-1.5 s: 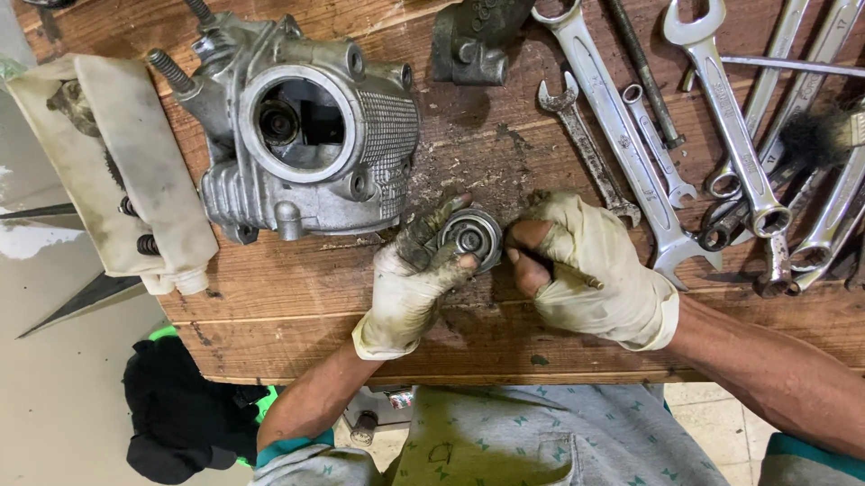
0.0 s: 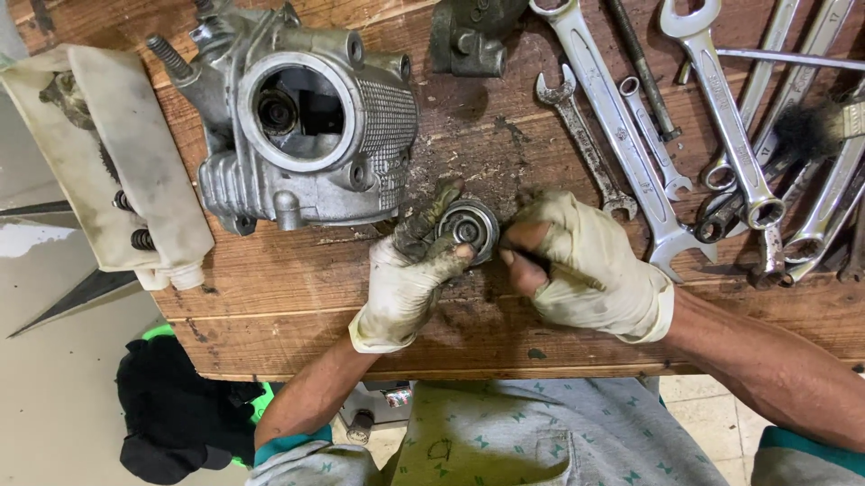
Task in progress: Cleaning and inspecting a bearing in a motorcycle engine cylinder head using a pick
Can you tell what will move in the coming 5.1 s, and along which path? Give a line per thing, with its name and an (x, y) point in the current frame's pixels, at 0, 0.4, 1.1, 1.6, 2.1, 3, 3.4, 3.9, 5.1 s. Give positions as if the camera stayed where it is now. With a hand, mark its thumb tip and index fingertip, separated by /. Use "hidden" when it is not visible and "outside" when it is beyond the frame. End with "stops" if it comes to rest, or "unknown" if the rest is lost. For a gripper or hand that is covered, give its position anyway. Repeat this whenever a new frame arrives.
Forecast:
thin metal pick: (551, 265) (547, 264) (546, 263) (543, 265) (536, 249) (550, 255) (547, 255) (554, 253) (512, 272)
right hand: (514, 255)/(505, 243) (511, 253)/(509, 247) (509, 254)/(505, 248) (507, 254)/(507, 251) (509, 243)/(505, 234) (517, 243)/(509, 233) (522, 238)/(508, 216) (523, 235)/(510, 225) (509, 273)/(501, 267)

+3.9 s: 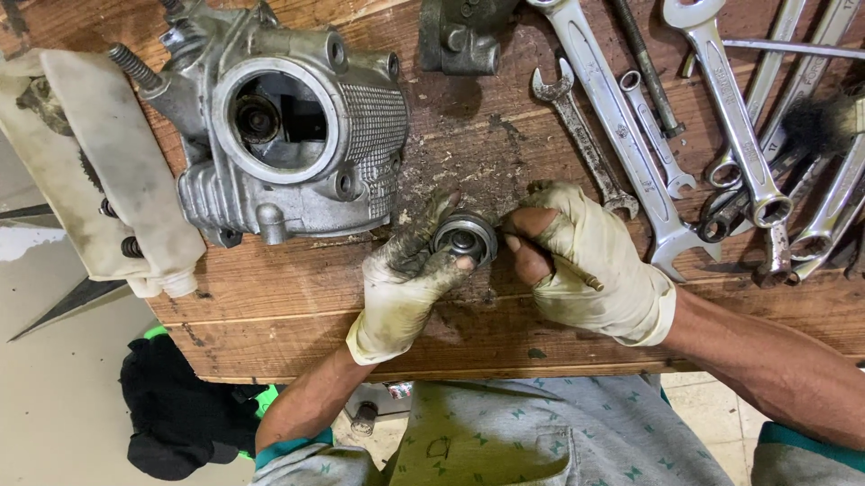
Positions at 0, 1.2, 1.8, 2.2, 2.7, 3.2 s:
round metal bearing: (464, 240) (461, 233) (448, 245) (443, 257) stops
thin metal pick: (551, 254) (510, 272) (536, 255) (518, 264) (511, 268) (510, 270)
left hand: (472, 258)/(446, 201) (478, 252)/(445, 197) (474, 275)/(424, 199) (462, 281)/(428, 229) (474, 271)/(429, 224) (475, 271)/(430, 223)
right hand: (520, 236)/(506, 226) (506, 274)/(498, 268) (512, 236)/(509, 239) (495, 261)/(491, 239) (495, 259)/(485, 248) (503, 265)/(482, 249)

